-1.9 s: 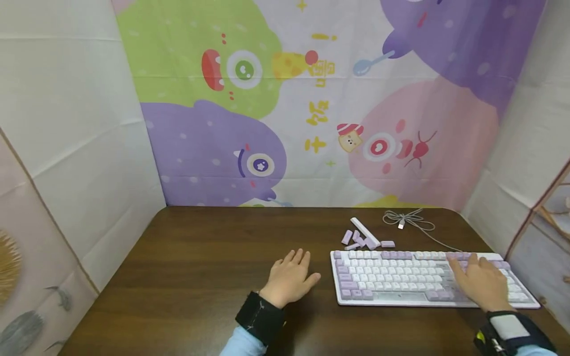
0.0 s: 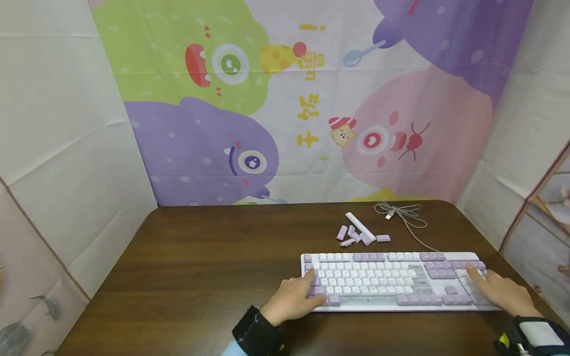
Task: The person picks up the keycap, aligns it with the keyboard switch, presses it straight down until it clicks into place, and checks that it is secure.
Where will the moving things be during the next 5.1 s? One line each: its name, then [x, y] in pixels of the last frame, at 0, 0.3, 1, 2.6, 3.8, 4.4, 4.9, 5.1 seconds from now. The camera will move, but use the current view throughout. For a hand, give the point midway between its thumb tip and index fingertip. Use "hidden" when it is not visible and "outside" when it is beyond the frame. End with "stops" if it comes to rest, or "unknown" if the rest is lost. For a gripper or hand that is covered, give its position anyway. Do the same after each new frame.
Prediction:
white and purple keyboard: [399, 281] [380, 289] [331, 313] [318, 317] stops
long white spacebar keycap: [361, 226] [361, 226] [361, 226] [361, 226] [361, 226] [357, 217] [358, 221] [349, 223]
left hand: [315, 278] [291, 284] [237, 308] [227, 290] [354, 229] [348, 229] [343, 228] [335, 230]
right hand: [468, 268] [456, 275] [416, 291] [406, 292] [414, 306] stops

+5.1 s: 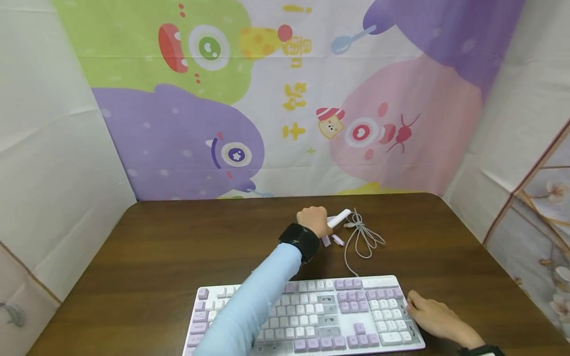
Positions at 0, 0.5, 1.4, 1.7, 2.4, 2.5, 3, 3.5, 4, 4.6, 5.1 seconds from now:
long white spacebar keycap: [337, 220] [295, 255] [242, 329] [246, 331] [257, 341] [258, 341] [257, 346] stops
left hand: [322, 226] [271, 261] [215, 330] [218, 330] [232, 339] [232, 339] [230, 340] [225, 342] [224, 341] [223, 342] [215, 318]
right hand: [398, 301] [396, 301] [397, 301] [364, 289] [277, 348] [277, 349] [277, 354] [274, 353] [275, 354] outside [350, 291]

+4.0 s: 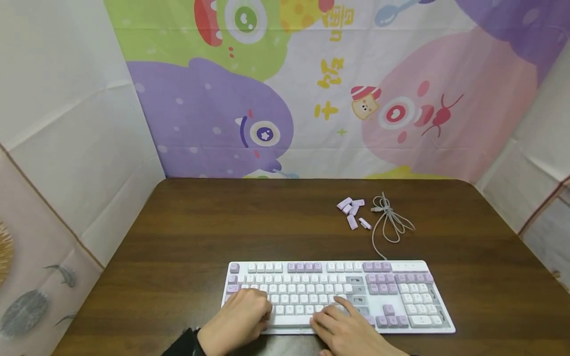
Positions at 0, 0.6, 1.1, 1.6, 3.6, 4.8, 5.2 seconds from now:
long white spacebar keycap: [290, 320] [292, 324] [322, 334] stops
purple Enter keycap: [352, 222] [352, 222] [352, 222] [352, 222] [354, 224] [331, 251] [336, 259]
left hand: [259, 314] [258, 314] [250, 292] [243, 278] [342, 223] [325, 248] [329, 255]
right hand: [308, 328] [307, 335] [380, 274] [409, 278] [404, 291] stops

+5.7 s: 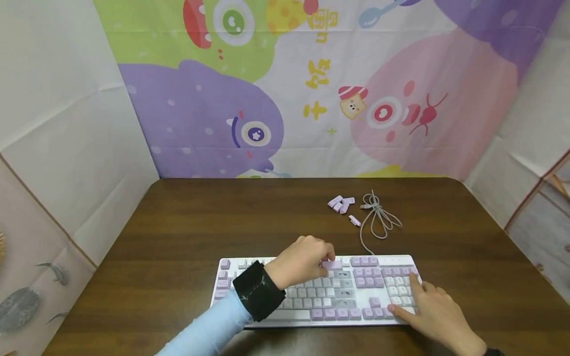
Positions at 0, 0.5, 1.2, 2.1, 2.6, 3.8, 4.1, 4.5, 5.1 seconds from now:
purple Enter keycap: [332, 265] [340, 279] [350, 291] stops
left hand: [325, 262] [333, 274] [335, 284] [336, 282] [338, 297] [335, 297] [336, 298] [336, 304] [328, 295]
right hand: [393, 286] [393, 286] [392, 285] [341, 300] [341, 304] [339, 304] [339, 304] [340, 305] [370, 288]

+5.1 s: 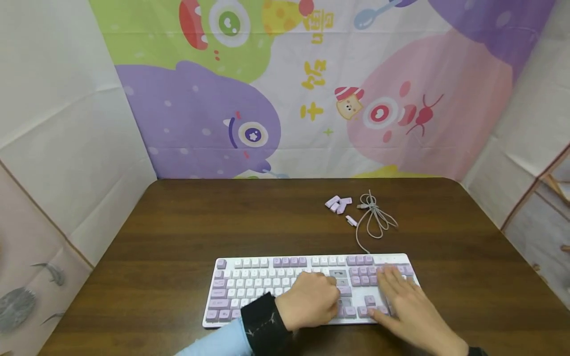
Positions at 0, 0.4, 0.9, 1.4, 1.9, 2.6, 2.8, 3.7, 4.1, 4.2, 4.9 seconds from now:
purple Shift keycap: [332, 201] [332, 201] [335, 200] [326, 207] [327, 225] [329, 242] [335, 263] [339, 289] [340, 291] [340, 293] [342, 298]
left hand: [324, 294] [316, 228] [328, 210] [320, 214] [318, 219] [322, 243] [327, 258] [331, 284] [329, 286] [329, 286] [328, 293]
right hand: [366, 287] [397, 298] [402, 302] [402, 301] [402, 303] [402, 303] [402, 305] [403, 300] [384, 295] [368, 296] [340, 313]

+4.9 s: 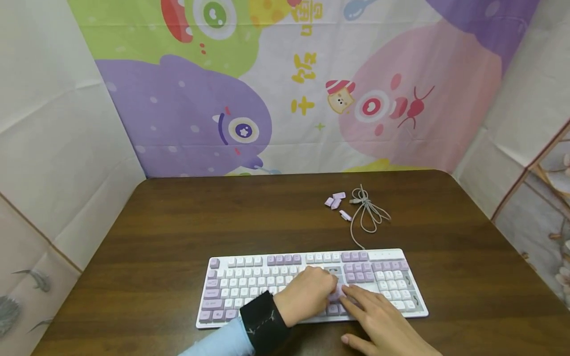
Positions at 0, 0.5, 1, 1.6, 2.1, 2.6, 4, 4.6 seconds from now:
left hand: [322, 289] [321, 288] [326, 298] [334, 308] [329, 309] [325, 307] [328, 206] [320, 225]
right hand: [335, 309] [335, 310] [335, 313] [338, 311] [362, 294] [406, 307] stops

